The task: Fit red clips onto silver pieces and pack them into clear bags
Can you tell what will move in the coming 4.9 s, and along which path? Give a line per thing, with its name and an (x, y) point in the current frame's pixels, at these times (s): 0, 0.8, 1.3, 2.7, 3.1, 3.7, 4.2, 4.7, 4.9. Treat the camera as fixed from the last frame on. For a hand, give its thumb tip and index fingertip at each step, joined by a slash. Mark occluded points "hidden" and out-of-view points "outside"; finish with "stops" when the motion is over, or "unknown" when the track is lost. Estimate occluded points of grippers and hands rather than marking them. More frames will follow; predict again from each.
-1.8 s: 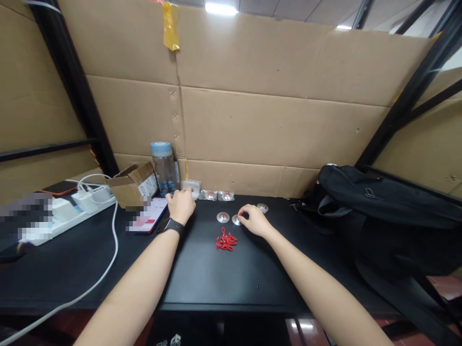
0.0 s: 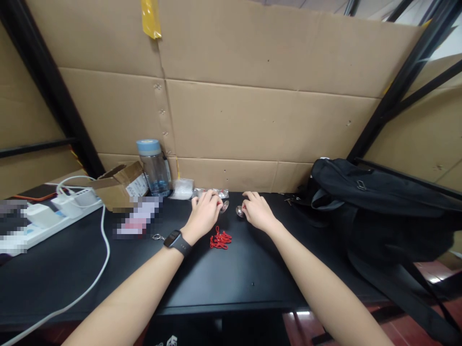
silver disc with red clip: (224, 206) (223, 198) (227, 206) (240, 201) (241, 206) (242, 216) (236, 215) (233, 216) (232, 213)
silver disc with red clip: (240, 210) (233, 198) (229, 207) (241, 201) (242, 206) (243, 216) (237, 215) (233, 216) (233, 213)
left hand: (220, 205)/(221, 207) (219, 198)/(220, 201) (224, 203)/(225, 206) (223, 223)/(225, 220) (230, 222)/(234, 220) (233, 228)/(238, 224) stops
right hand: (244, 208)/(243, 210) (239, 198)/(239, 199) (232, 205)/(231, 197) (241, 209)/(241, 196) (244, 214)/(241, 204) (244, 222)/(241, 220) (237, 221)/(236, 216) (238, 219)/(235, 218) (236, 215)/(235, 212)

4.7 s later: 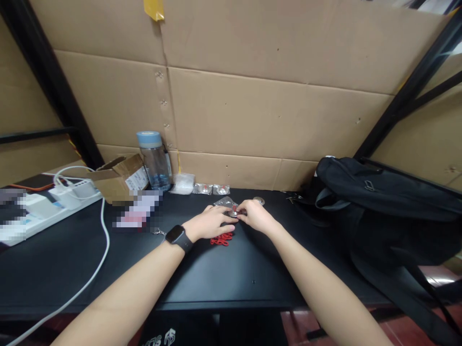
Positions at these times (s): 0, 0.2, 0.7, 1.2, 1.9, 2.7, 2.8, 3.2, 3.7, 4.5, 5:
silver disc with red clip: (234, 212) (233, 209) hidden hidden hidden hidden hidden (230, 201) (240, 192) stops
silver disc with red clip: (235, 212) (234, 210) hidden hidden hidden hidden hidden (230, 201) (240, 192) stops
small clear bag: (226, 204) (226, 204) (232, 209) (235, 210) (232, 201) (228, 209) (226, 208) (230, 202) (240, 192) stops
left hand: (235, 228)/(239, 222) (234, 228)/(238, 223) (233, 225)/(234, 225) (223, 208)/(233, 208) (223, 204)/(222, 206) (225, 212)/(225, 212) (224, 215)/(224, 211) (223, 203)/(224, 204) (212, 204)/(217, 203) (216, 225)/(224, 228) (215, 217)/(220, 222)
right hand: (240, 216)/(236, 215) (237, 212)/(236, 209) (234, 205)/(240, 201) (242, 204)/(239, 199) (240, 204)/(242, 204) (233, 215)/(229, 210) (232, 208)/(231, 209) (234, 202)/(232, 203) (243, 196)/(244, 194) (254, 200)/(252, 194) (259, 206)/(255, 199)

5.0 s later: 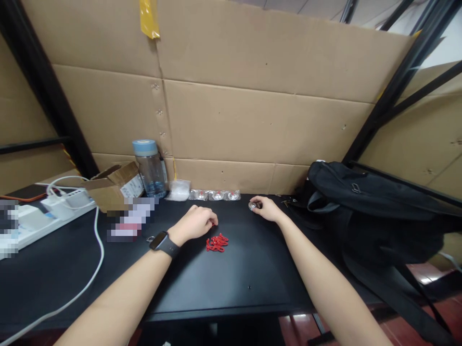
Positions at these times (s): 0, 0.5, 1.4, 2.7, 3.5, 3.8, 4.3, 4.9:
silver disc: (253, 205) (252, 204) (224, 206) (223, 217) (218, 221) stops
silver disc: hidden hidden hidden (253, 205) (253, 205) (253, 205) (248, 200) (224, 205)
red clip: (214, 226) (214, 226) (221, 206) (227, 217) (217, 216) hidden hidden hidden
red clip: hidden hidden hidden hidden hidden (222, 235) (229, 220) (221, 205)
left hand: (211, 223)/(216, 228) (210, 225)/(212, 226) (222, 207)/(223, 210) (227, 218)/(227, 218) (217, 217)/(218, 219) (225, 230)/(226, 230) (227, 221)/(226, 224) (222, 208)/(224, 209)
right hand: (254, 210)/(250, 203) (253, 209)/(248, 201) (225, 218)/(225, 200) (228, 213)/(228, 219) (253, 209)/(250, 203) (254, 208)/(252, 203) (249, 205)/(247, 197) (224, 217)/(226, 200)

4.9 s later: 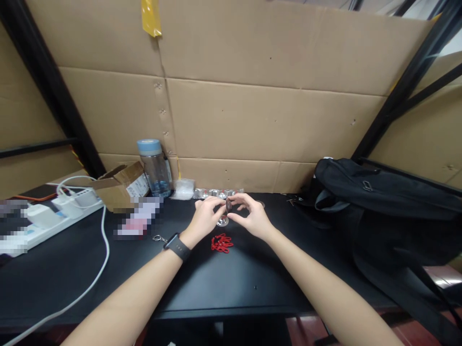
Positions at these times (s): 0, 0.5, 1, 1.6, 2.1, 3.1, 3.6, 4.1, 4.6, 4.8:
silver disc: (223, 220) (223, 220) (223, 220) (223, 220) (223, 220) (223, 220) (223, 223) (221, 223) (227, 213) (227, 209)
silver disc: (229, 204) (229, 205) (228, 206) (228, 205) (227, 209) (234, 215) (241, 220) (240, 220) (236, 211) (248, 197)
red clip: (225, 204) (226, 205) (226, 205) (226, 205) (229, 206) (238, 213) (244, 215) (243, 217) (238, 210) (237, 209)
left hand: (226, 207)/(229, 208) (226, 206)/(228, 210) (225, 207)/(230, 210) (226, 209)/(230, 209) (226, 208)/(227, 209) (226, 213)/(232, 208) (222, 218)/(221, 223) (217, 215)/(216, 220) (223, 209)/(223, 210) (222, 207)/(222, 209)
right hand: (229, 216)/(230, 198) (228, 218)/(231, 199) (228, 218)/(229, 201) (229, 217)/(230, 199) (230, 212)/(232, 208) (243, 212)/(243, 214) (249, 219)/(245, 216) (245, 217)/(244, 219) (242, 207)/(240, 210) (250, 197)/(248, 199)

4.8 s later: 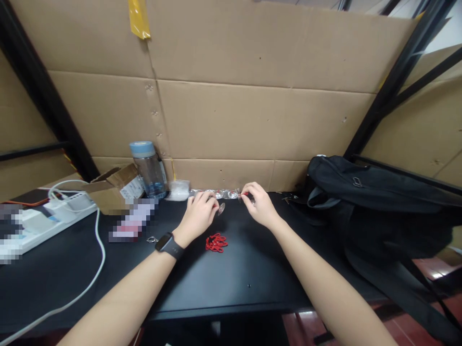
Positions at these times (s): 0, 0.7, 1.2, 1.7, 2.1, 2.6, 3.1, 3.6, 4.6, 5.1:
silver disc: (221, 209) (222, 205) (222, 209) (230, 205) (232, 201) (240, 195) (238, 208) (239, 216) (228, 218) (227, 213)
silver disc: (241, 196) (226, 205) (225, 209) (232, 205) (233, 201) (240, 195) (239, 208) (241, 216) (230, 218) (229, 213)
small clear bag: hidden hidden hidden hidden (176, 194) (221, 206) (223, 209) (225, 210) (220, 209) (221, 208)
red clip: hidden (219, 205) (222, 205) (225, 205) (227, 202) (235, 197) hidden hidden hidden hidden
red clip: (232, 209) (229, 205) hidden hidden hidden hidden (242, 206) (239, 209) (233, 216) hidden
left hand: (217, 207)/(217, 209) (221, 206)/(221, 208) (221, 209)/(221, 212) (176, 203)/(180, 199) (175, 196)/(177, 198) (221, 215)/(218, 216) (222, 223)/(229, 222) (226, 228)/(233, 224) (227, 233)/(233, 227) (225, 232)/(233, 226)
right hand: (243, 196)/(242, 198) (228, 207)/(229, 205) (225, 210)/(223, 201) (229, 208)/(229, 197) (232, 206)/(232, 196) (239, 200)/(238, 191) (241, 216)/(235, 204) (240, 222)/(236, 214) (236, 221)/(232, 218) (230, 215)/(230, 206)

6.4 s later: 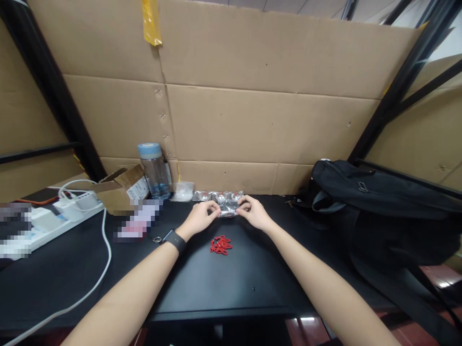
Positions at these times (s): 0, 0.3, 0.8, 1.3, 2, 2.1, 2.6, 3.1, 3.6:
silver disc: hidden hidden hidden (228, 213) (246, 198) (255, 194) (248, 196) stops
silver disc: hidden hidden hidden (228, 213) (246, 198) (256, 194) (249, 196) stops
small clear bag: (228, 206) (228, 206) (228, 219) (228, 214) (244, 198) (253, 194) (248, 196) stops
red clip: hidden hidden hidden hidden hidden hidden hidden (221, 237) (225, 222)
left hand: (221, 212)/(219, 212) (219, 211)/(220, 202) (224, 222)/(223, 221) (223, 216)/(223, 215) (221, 218)/(225, 216) (221, 218)/(224, 219) (220, 220)/(222, 221) (222, 235)/(222, 237) (224, 222)/(223, 224)
right hand: (237, 211)/(239, 206) (238, 211)/(238, 203) (235, 225)/(230, 220) (234, 212)/(232, 212) (250, 203)/(249, 195) (256, 200)/(256, 193) (255, 198)/(259, 193) (258, 215)/(256, 207) (257, 216)/(252, 202)

